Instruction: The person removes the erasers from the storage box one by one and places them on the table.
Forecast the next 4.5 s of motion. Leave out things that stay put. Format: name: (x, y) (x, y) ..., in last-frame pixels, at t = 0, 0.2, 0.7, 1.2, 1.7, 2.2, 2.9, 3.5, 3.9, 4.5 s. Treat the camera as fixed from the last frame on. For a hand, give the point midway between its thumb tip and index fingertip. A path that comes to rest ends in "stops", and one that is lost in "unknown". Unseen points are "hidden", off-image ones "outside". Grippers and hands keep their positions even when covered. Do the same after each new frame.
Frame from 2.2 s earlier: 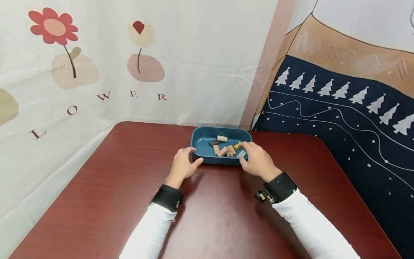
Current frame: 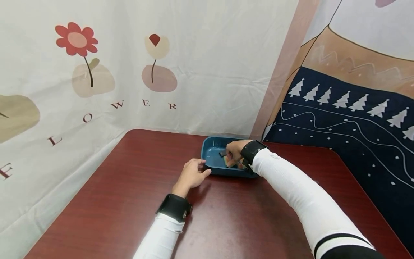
orange and green eraser: (232, 163) (230, 161) (230, 168) (221, 194) (216, 202) stops
right hand: (233, 163) (232, 160) (232, 167) (219, 192) (215, 198) (210, 198) (217, 192) (220, 175) (234, 171) (232, 148)

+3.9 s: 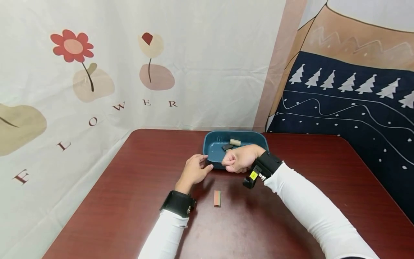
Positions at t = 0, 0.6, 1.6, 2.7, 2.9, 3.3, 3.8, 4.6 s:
pale yellow-green eraser: (235, 142) hidden hidden hidden hidden hidden (229, 143) (228, 154)
right hand: (233, 165) (233, 142) (232, 145) (232, 147) (231, 147) (231, 142) (230, 143) (231, 155)

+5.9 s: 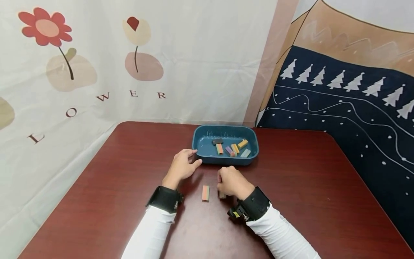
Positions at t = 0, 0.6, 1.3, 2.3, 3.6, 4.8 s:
right hand: (222, 187) (217, 191) (216, 181) (224, 140) (217, 149) (219, 150)

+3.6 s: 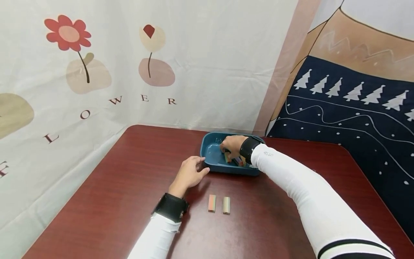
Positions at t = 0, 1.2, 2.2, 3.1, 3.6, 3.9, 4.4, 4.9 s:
orange and green eraser: (228, 157) (228, 156) (230, 150) (232, 171) (236, 186) (238, 195) (238, 198) (238, 201)
right hand: (226, 156) (228, 158) (228, 154) (231, 175) (235, 190) (237, 199) (237, 203) (237, 207)

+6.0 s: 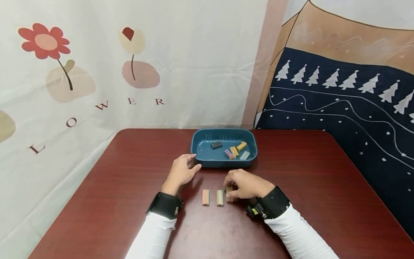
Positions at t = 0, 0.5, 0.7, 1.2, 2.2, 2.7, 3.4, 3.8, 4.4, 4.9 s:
right hand: (227, 193) (228, 169) (226, 158) (218, 141) (215, 148) (215, 148) (218, 150) (218, 149) (216, 147) (220, 146)

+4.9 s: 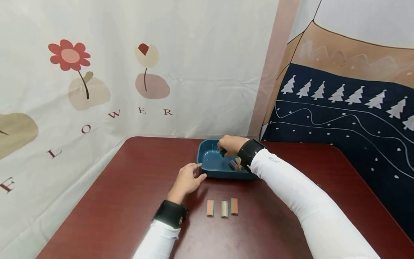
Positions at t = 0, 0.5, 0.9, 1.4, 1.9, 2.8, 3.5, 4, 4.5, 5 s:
black eraser: (223, 152) (227, 157) (231, 166) (241, 185) (244, 204) stops
right hand: (225, 155) (226, 161) (230, 169) (240, 189) (244, 204) (244, 209) (238, 201) (232, 167) (236, 153) (242, 157)

